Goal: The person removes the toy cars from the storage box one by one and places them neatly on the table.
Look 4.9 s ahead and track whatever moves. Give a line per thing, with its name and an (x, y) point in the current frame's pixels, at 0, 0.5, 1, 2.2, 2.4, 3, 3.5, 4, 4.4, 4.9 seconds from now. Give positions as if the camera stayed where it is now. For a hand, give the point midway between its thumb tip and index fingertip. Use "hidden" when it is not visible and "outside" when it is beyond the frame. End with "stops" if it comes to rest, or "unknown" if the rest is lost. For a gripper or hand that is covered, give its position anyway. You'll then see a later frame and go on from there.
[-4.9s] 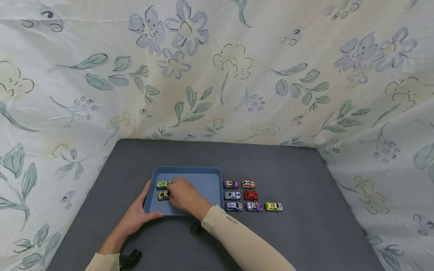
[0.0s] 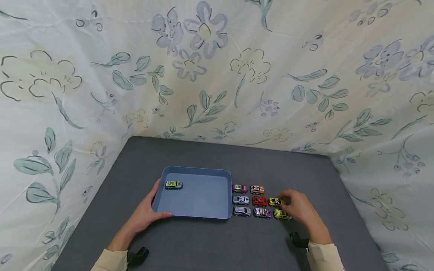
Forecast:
right hand: (281, 204) (281, 204) (275, 189) (225, 177) (217, 176) (197, 177) (188, 178) (183, 180) (180, 181) (178, 184)

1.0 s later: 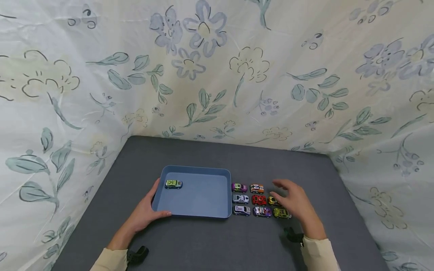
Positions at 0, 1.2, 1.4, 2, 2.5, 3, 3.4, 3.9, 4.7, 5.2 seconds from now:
right hand: (274, 188) (224, 176) (217, 175) (197, 176) (187, 177) (183, 179) (179, 181) (178, 183) (176, 185) (184, 182)

